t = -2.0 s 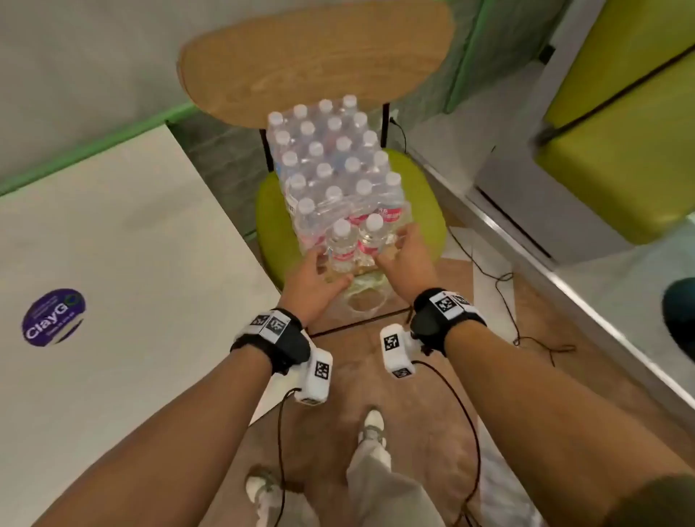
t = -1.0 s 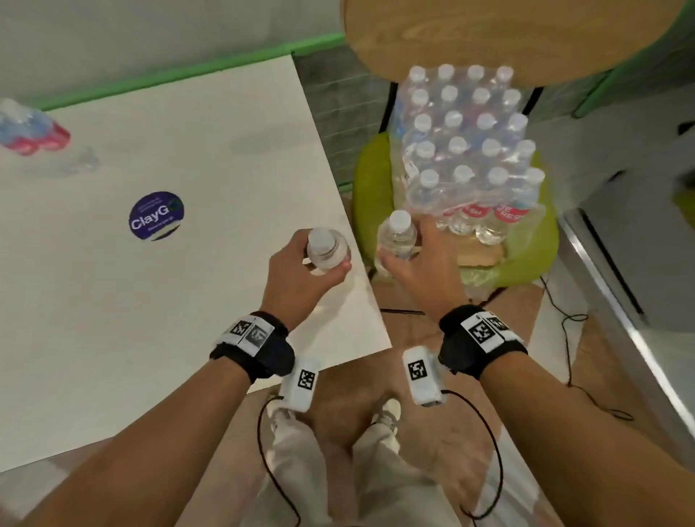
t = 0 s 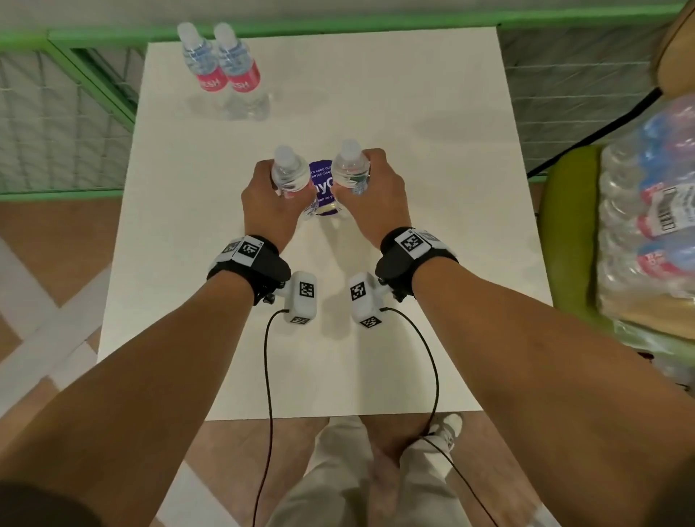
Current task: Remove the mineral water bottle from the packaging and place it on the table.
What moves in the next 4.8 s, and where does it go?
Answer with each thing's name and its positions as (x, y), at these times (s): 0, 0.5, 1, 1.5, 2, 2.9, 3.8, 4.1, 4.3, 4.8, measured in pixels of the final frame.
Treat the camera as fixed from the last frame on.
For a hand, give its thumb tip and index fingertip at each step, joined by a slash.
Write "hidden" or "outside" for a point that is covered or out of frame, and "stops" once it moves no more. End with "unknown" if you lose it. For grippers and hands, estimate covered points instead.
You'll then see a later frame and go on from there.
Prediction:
small clear water bottle: (692, 243) (692, 243) (692, 243) (674, 253) (658, 243) (641, 288) (289, 229) (271, 223) (270, 214) (266, 214)
small clear water bottle: outside outside outside outside outside outside (372, 220) (334, 219) (328, 213) (324, 216)
left hand: (309, 186)/(287, 175) (319, 208)/(264, 193) (668, 330)/(667, 338) outside outside outside (322, 252)/(284, 230) (293, 242)/(260, 220) (290, 230)/(257, 207) (301, 261)/(252, 230)
right hand: (337, 188)/(359, 165) (403, 205)/(422, 181) outside/(690, 299) outside outside outside (364, 248)/(379, 212) (323, 247)/(339, 203) (314, 237)/(332, 199) (360, 234)/(372, 221)

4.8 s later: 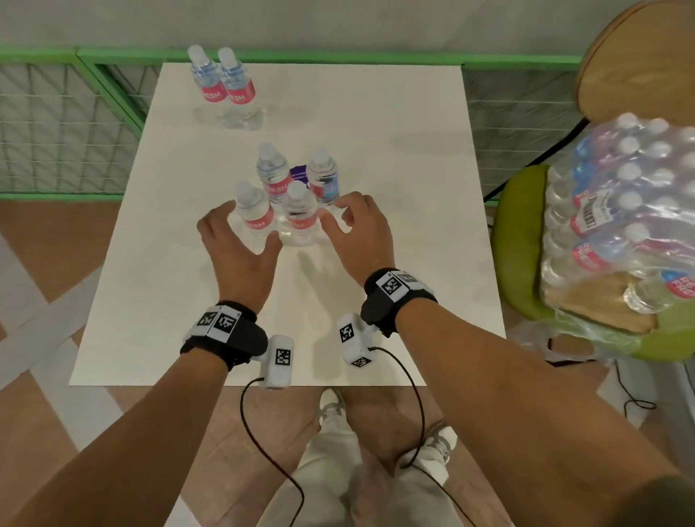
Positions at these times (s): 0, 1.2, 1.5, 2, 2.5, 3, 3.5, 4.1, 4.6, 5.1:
small clear water bottle: (603, 252) (605, 250) (605, 244) (605, 290) (385, 248) (309, 241) (308, 234) stops
small clear water bottle: (665, 289) (667, 269) (657, 262) (638, 287) (462, 235) (364, 206) (352, 200) (342, 205) stops
small clear water bottle: (654, 217) (654, 217) (654, 217) (654, 217) (654, 217) (654, 217) (654, 217) (654, 217) (654, 217) (648, 238)
small clear water bottle: (688, 227) (688, 227) (688, 227) (688, 227) (688, 227) (688, 227) (688, 227) (688, 227) (688, 227) (678, 241)
left hand: (275, 236)/(235, 206) (630, 288)/(592, 259) (642, 261)/(590, 241) (638, 312)/(614, 279) (416, 261)/(389, 241) (331, 251)/(302, 235) (332, 244)/(297, 224) (545, 308)/(547, 308) (687, 271)/(666, 258) (667, 247)/(629, 239)
right hand: (325, 214)/(337, 206) (689, 279)/(694, 292) (680, 278)/(681, 281) (658, 308)/(682, 300) (464, 254)/(486, 231) (351, 221)/(373, 201) (335, 212)/(362, 193) (547, 249)/(545, 273) outside (661, 251)/(666, 273)

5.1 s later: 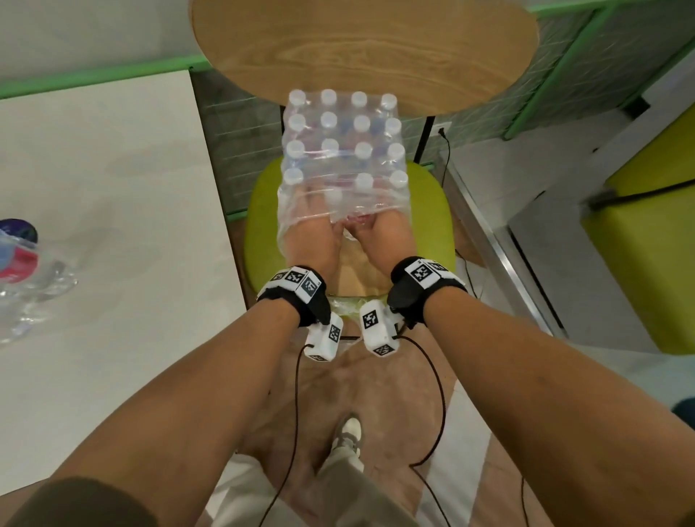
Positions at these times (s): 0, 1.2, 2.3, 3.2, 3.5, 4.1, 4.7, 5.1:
small clear water bottle: (333, 209) (104, 295) (55, 195) (59, 204) stops
small clear water bottle: (362, 204) (200, 288) (112, 189) (113, 195) stops
small clear water bottle: (293, 192) (293, 192) (293, 192) (293, 192) (293, 192) (312, 202) (318, 278) (198, 298)
small clear water bottle: (397, 192) (397, 192) (397, 192) (397, 192) (397, 192) (394, 196) (370, 204) (301, 281)
left hand: (344, 215)/(322, 214) (136, 298)/(96, 272) (70, 207)/(25, 178) (318, 324)/(320, 291) (334, 238)/(330, 258) (320, 228)/(305, 226) (326, 303)/(314, 263) (222, 318)/(195, 285)
right hand: (349, 218)/(358, 238) (175, 306)/(198, 277) (85, 207)/(104, 171) (314, 269)/(314, 278) (370, 242)/(385, 249) (376, 217)/(391, 220) (376, 236)/(367, 238) (285, 294)/(306, 266)

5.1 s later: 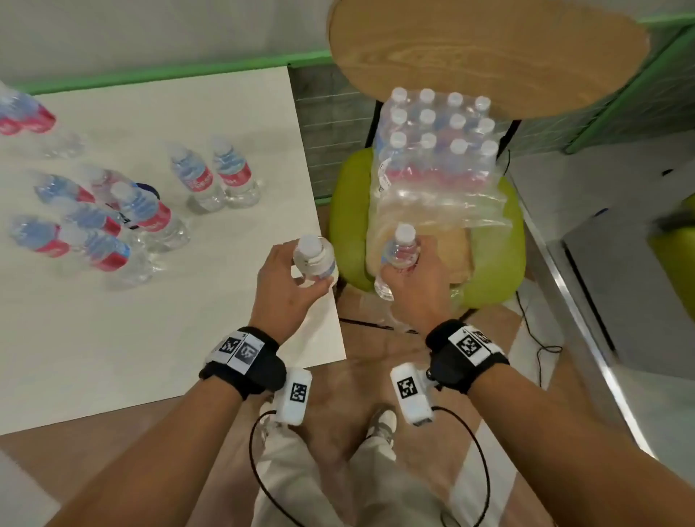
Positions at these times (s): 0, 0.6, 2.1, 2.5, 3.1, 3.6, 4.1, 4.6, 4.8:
small clear water bottle: (315, 259) (196, 224) (195, 197) stops
small clear water bottle: (400, 255) (248, 213) (235, 188) stops
small clear water bottle: (427, 154) (427, 154) (427, 154) (427, 154) (424, 163) (423, 186) (422, 234) (243, 235) (195, 236)
small clear water bottle: (456, 159) (456, 159) (456, 159) (456, 159) (448, 174) (450, 203) (455, 260) (306, 231) (259, 227)
left hand: (330, 278)/(312, 247) (214, 239)/(193, 222) (372, 298)/(375, 296) (435, 216)/(426, 238) (411, 259)/(418, 218) (403, 264)/(422, 220) (445, 240)/(434, 239) (257, 242)/(233, 218) (205, 238)/(181, 221)
right hand: (385, 264)/(405, 243) (239, 224)/(255, 203) (412, 238)/(409, 252) (446, 219)/(435, 223) (446, 249)/(445, 235) (447, 242)/(446, 238) (448, 263)/(457, 239) (298, 237)/(310, 221) (240, 233)/(259, 213)

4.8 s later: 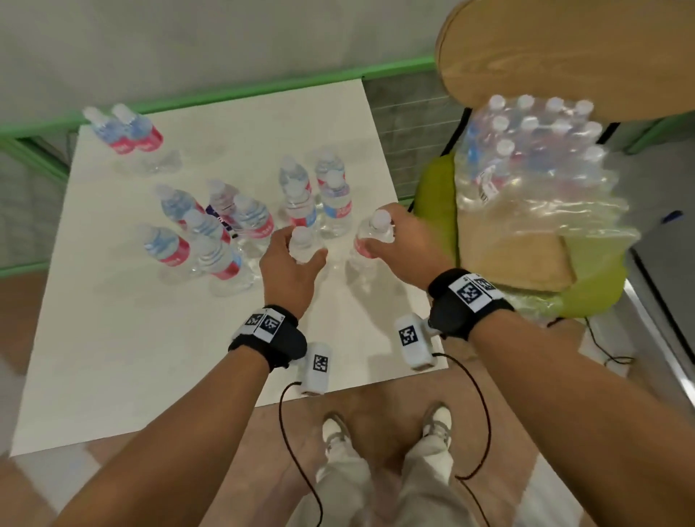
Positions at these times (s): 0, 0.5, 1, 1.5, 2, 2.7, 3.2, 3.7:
small clear water bottle: (304, 246) (281, 231) (277, 236) (282, 239) stops
small clear water bottle: (372, 237) (335, 226) (332, 228) stops
small clear water bottle: (497, 166) (497, 166) (497, 166) (497, 166) (497, 166) (509, 174) (528, 230) (515, 250)
small clear water bottle: (585, 167) (585, 167) (585, 167) (585, 167) (585, 167) (576, 172) (569, 175) (554, 208)
left hand: (325, 248)/(300, 232) (296, 237)/(270, 220) (298, 239)/(256, 220) (470, 269)/(469, 263) (530, 238)/(520, 251) (508, 273)/(515, 224) (547, 244)/(539, 228) (534, 265)/(521, 243)
right hand: (362, 243)/(375, 224) (321, 234)/(339, 212) (318, 237)/(346, 202) (497, 247)/(492, 250) (568, 242)/(569, 266) (566, 253)/(553, 249) (564, 242)/(560, 231) (552, 252)/(540, 239)

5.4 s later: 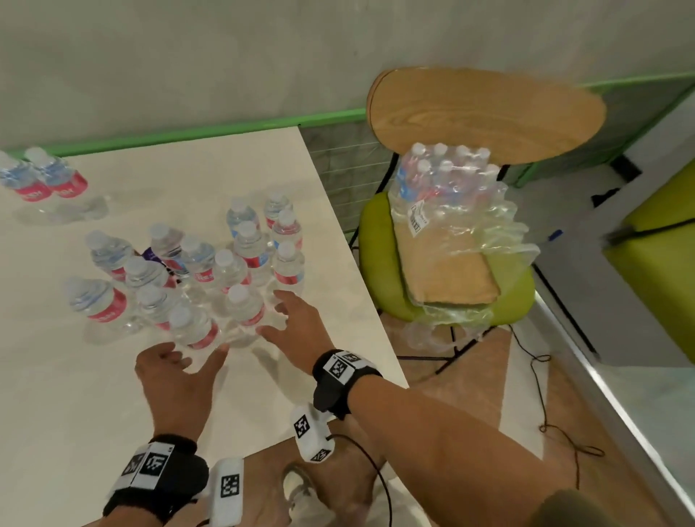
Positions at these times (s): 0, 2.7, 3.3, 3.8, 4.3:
small clear water bottle: (442, 177) (439, 229) (393, 297) (177, 384) (133, 341)
small clear water bottle: (466, 180) (492, 241) (442, 284) (244, 358) (211, 349)
left hand: (225, 350)/(178, 347) (446, 282)/(438, 254) (422, 299)/(403, 275) (196, 382)/(164, 366) (147, 346)/(115, 329)
right hand: (260, 328)/(276, 293) (492, 258)/(480, 260) (432, 292)/(441, 267) (236, 373)/(239, 331) (199, 367)/(219, 324)

